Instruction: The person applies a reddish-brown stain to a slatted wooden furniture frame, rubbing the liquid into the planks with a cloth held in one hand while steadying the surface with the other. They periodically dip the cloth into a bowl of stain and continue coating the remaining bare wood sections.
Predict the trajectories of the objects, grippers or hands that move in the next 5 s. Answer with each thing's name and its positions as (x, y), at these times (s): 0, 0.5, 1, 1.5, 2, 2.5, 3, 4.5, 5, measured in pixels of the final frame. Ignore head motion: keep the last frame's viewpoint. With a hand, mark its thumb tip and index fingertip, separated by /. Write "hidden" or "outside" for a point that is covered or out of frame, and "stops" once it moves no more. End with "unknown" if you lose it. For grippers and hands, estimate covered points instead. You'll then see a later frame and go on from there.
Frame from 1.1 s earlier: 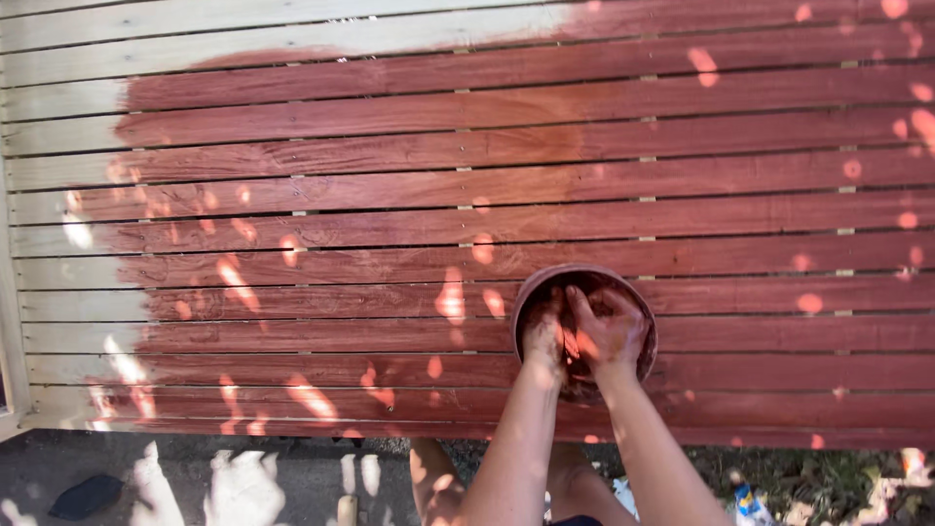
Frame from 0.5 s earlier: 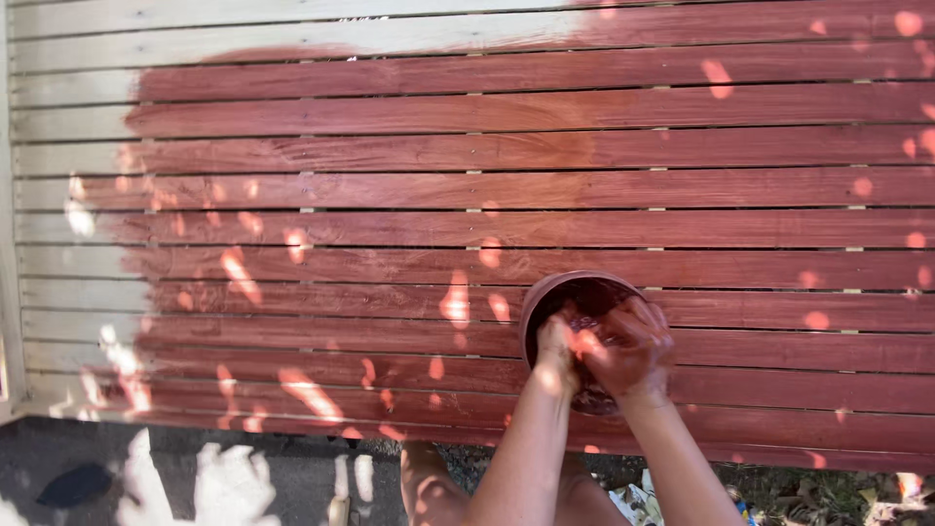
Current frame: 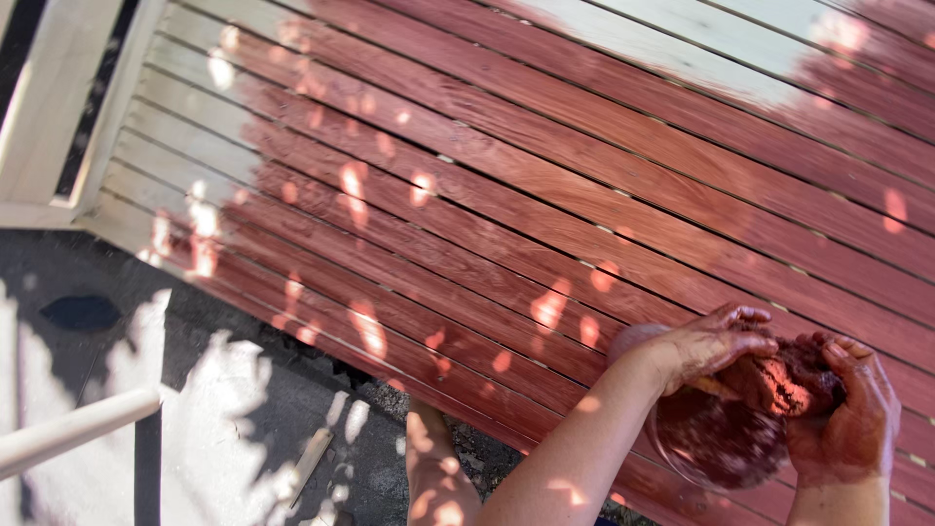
stain-soaked reddish-brown cloth: (782, 380) (482, 166) (332, 162) (314, 159) (297, 197) (273, 189) (322, 201) (388, 244) (175, 164)
left hand: (772, 348)/(764, 319) (453, 167)/(439, 144) (279, 143)/(291, 154) (297, 157)/(280, 150) (284, 213)/(274, 208) (265, 227)/(247, 209) (218, 245)/(216, 226) (210, 224)/(193, 192) (188, 214)/(142, 179)
right hand: (821, 352)/(823, 347) (489, 135)/(497, 127) (351, 131)/(340, 136) (318, 133)/(333, 148) (285, 173)/(288, 157) (273, 197)/(300, 150) (292, 238)/(319, 188) (371, 256)/(378, 233) (179, 193)/(151, 144)

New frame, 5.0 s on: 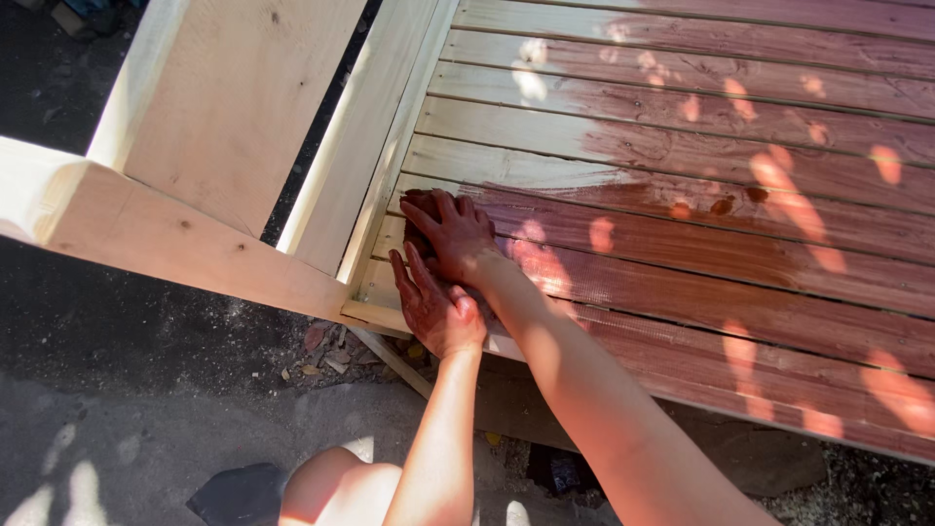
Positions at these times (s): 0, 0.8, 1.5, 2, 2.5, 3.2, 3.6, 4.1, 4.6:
stain-soaked reddish-brown cloth: (432, 224) (602, 299) (645, 331) (612, 322) (487, 275) outside (612, 276) (810, 278) outside
left hand: (453, 286)/(407, 242) (426, 271)/(421, 244) (419, 249)/(412, 241) (429, 251)/(407, 230) (427, 250)/(412, 233) (588, 303)/(572, 256) (577, 305)/(566, 266) (673, 325)/(636, 237) (779, 338)/(740, 231)
right hand: (430, 264)/(409, 200) (582, 323)/(574, 259) (663, 361)/(637, 340) (607, 345)/(573, 327) (487, 299)/(468, 263) (904, 342)/outside (602, 302)/(623, 248) (775, 284)/(800, 246) outside

